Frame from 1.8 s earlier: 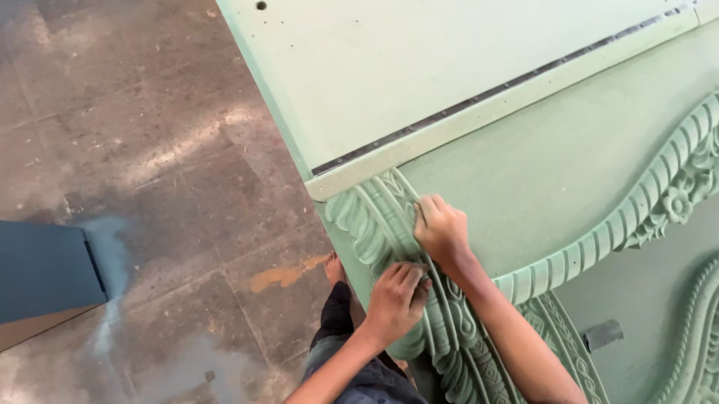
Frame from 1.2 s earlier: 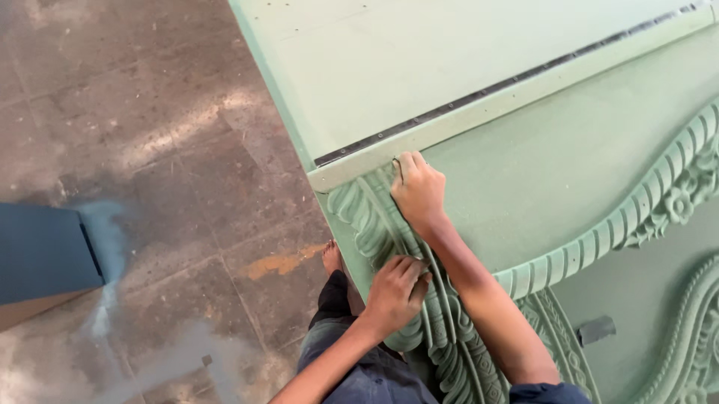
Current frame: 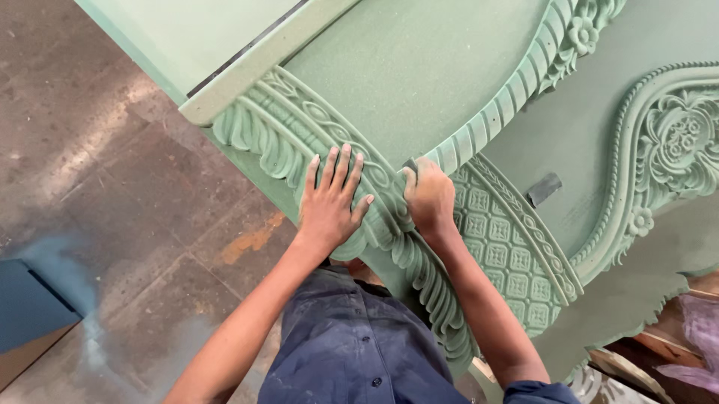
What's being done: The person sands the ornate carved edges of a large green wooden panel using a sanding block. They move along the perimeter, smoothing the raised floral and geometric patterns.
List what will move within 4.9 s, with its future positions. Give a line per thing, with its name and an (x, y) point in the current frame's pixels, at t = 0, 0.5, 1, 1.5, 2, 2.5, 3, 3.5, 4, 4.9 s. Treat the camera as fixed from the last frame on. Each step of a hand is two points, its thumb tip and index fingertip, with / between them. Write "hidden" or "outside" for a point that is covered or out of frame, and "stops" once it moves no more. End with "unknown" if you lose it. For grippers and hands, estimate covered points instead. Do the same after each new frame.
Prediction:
dark gray sandpaper strip: (410, 167) (404, 157) (439, 167) (470, 229) stops
folded gray sandpaper piece: (544, 189) (544, 189) (544, 189) (544, 189) (554, 185) (477, 230) (443, 197) (446, 168) (439, 152) (448, 218)
left hand: (371, 198)/(359, 157) (371, 198)/(359, 156) (368, 196)/(357, 156) (376, 200)/(363, 162) (385, 209)/(375, 169) (444, 230)/(443, 231) (415, 193)/(413, 185) (414, 167)/(413, 166) (412, 163)/(408, 162) (428, 209)/(425, 205)
right hand: (410, 171)/(414, 171) (404, 164)/(407, 164) (446, 176)/(444, 171) (518, 202)/(518, 203) (542, 177)/(549, 176) (460, 247)/(458, 219) (418, 208)/(427, 190) (429, 187)/(430, 174) (430, 165)/(429, 147) (425, 221)/(429, 213)

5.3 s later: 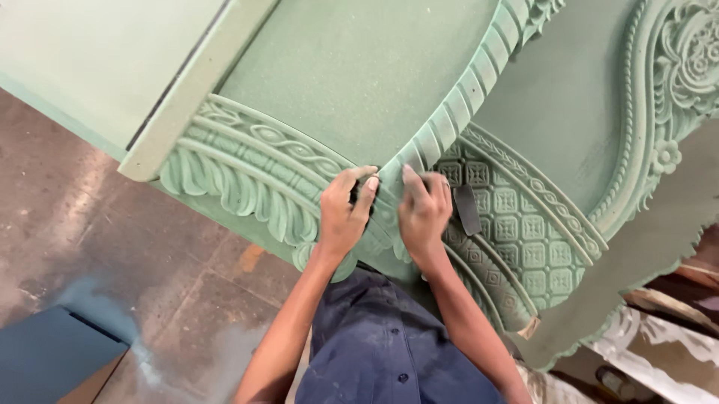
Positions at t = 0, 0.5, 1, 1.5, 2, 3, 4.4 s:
folded gray sandpaper piece: (418, 180) (399, 143) (421, 198) (421, 156) (418, 142) (456, 193) (422, 125)
left hand: (375, 178)/(374, 167) (374, 170)/(372, 161) (372, 168)/(371, 160) (372, 170)/(370, 164) (376, 170)/(373, 165) (378, 182)/(375, 179) (390, 196)/(389, 172)
right hand: (411, 180)/(405, 165) (393, 169)/(388, 140) (417, 210)/(413, 195) (407, 164)/(412, 152) (407, 156)/(405, 134) (448, 195)/(457, 186) (416, 156)/(412, 127)

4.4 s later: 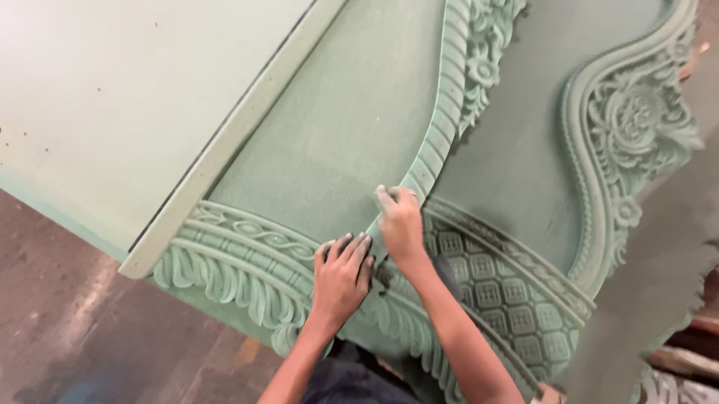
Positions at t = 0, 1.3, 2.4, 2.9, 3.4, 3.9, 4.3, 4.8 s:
folded gray sandpaper piece: (390, 196) (417, 196) (415, 173) (428, 170) (401, 130) (436, 158) (421, 157) (411, 162)
left hand: (370, 260)/(367, 239) (375, 261)/(372, 229) (372, 253)/(368, 223) (369, 249)/(364, 220) (370, 249)/(363, 220) (381, 252)/(377, 219) (398, 244)/(398, 202) (406, 239)/(399, 192)
right hand: (392, 222)/(384, 198) (406, 209)/(399, 182) (413, 183)/(403, 152) (425, 179)/(418, 157) (410, 161)/(397, 136) (435, 163)/(431, 149) (420, 169)/(412, 146) (416, 182)/(406, 158)

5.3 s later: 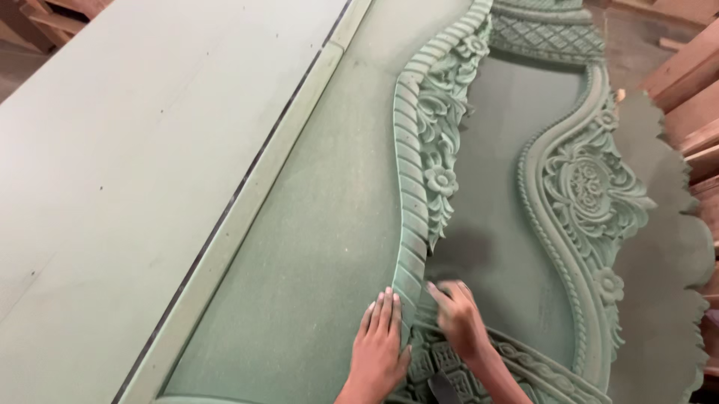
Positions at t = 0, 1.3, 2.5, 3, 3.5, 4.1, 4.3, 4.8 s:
folded gray sandpaper piece: (438, 291) (411, 235) (428, 228) (422, 230) (445, 243) (422, 216) (395, 202) (421, 207)
left hand: (409, 349)/(393, 297) (411, 268)/(386, 225) (391, 258)/(383, 223) (392, 258)/(383, 222) (391, 256)/(383, 221) (390, 257)/(382, 218) (388, 258)/(379, 222) (387, 256)/(376, 223)
right hand: (442, 299)/(427, 278) (427, 260)/(409, 241) (438, 245)/(427, 226) (426, 238)/(411, 219) (457, 255)/(443, 241) (418, 204)/(407, 196) (413, 214)/(402, 204) (427, 218)/(417, 208)

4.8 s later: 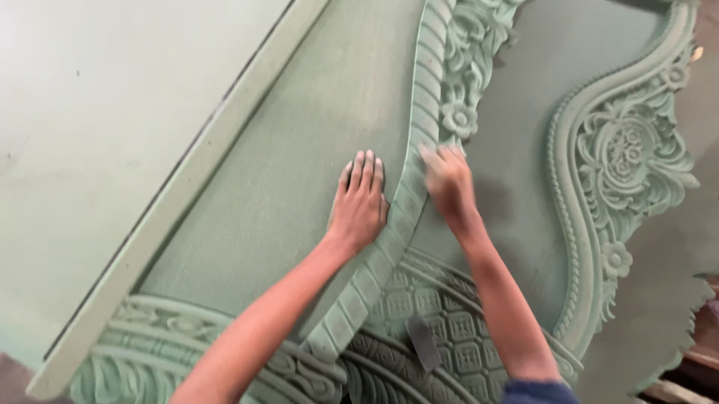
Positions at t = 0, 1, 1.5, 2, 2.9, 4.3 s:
folded gray sandpaper piece: (428, 154) (424, 146) (437, 141) (396, 120) (390, 95) (413, 79)
left hand: (379, 201)/(374, 164) (381, 207)/(379, 166) (383, 99)/(383, 68) (378, 93)/(380, 62) stops
right hand: (431, 167)/(423, 154) (429, 145)/(414, 126) (442, 154)/(432, 133) (419, 149)/(402, 123) (411, 116)/(398, 98) (419, 91)/(407, 76)

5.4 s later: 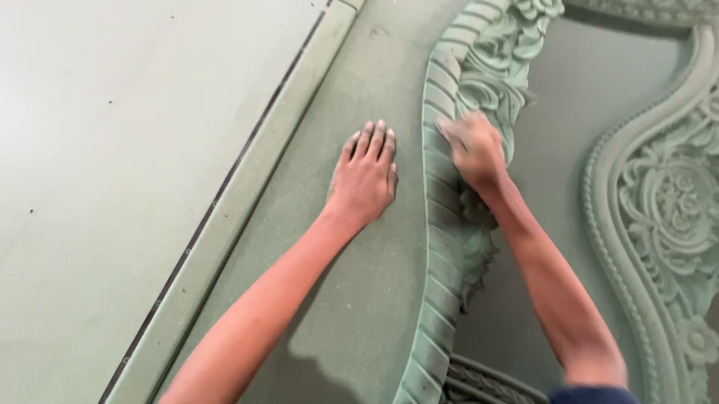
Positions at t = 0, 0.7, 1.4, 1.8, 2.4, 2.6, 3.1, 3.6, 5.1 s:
folded gray sandpaper piece: (445, 127) (454, 135) (467, 118) (467, 123) (428, 112) (470, 101) (442, 80) (441, 74) (481, 101)
left hand: (389, 167)/(385, 131) (395, 177)/(391, 142) (437, 145)/(425, 110) (430, 146)/(418, 107) (429, 150)/(423, 110) (432, 149)/(425, 107) (427, 147)/(425, 104) (424, 136)/(427, 91) (477, 156)/(484, 119)
right hand: (439, 123)/(433, 113) (447, 123)/(440, 115) (458, 116)/(452, 107) (463, 121)/(449, 109) (454, 117)/(442, 109) (465, 94)/(457, 85) (449, 93)/(440, 86) (438, 74)/(432, 68) (484, 152)/(481, 138)

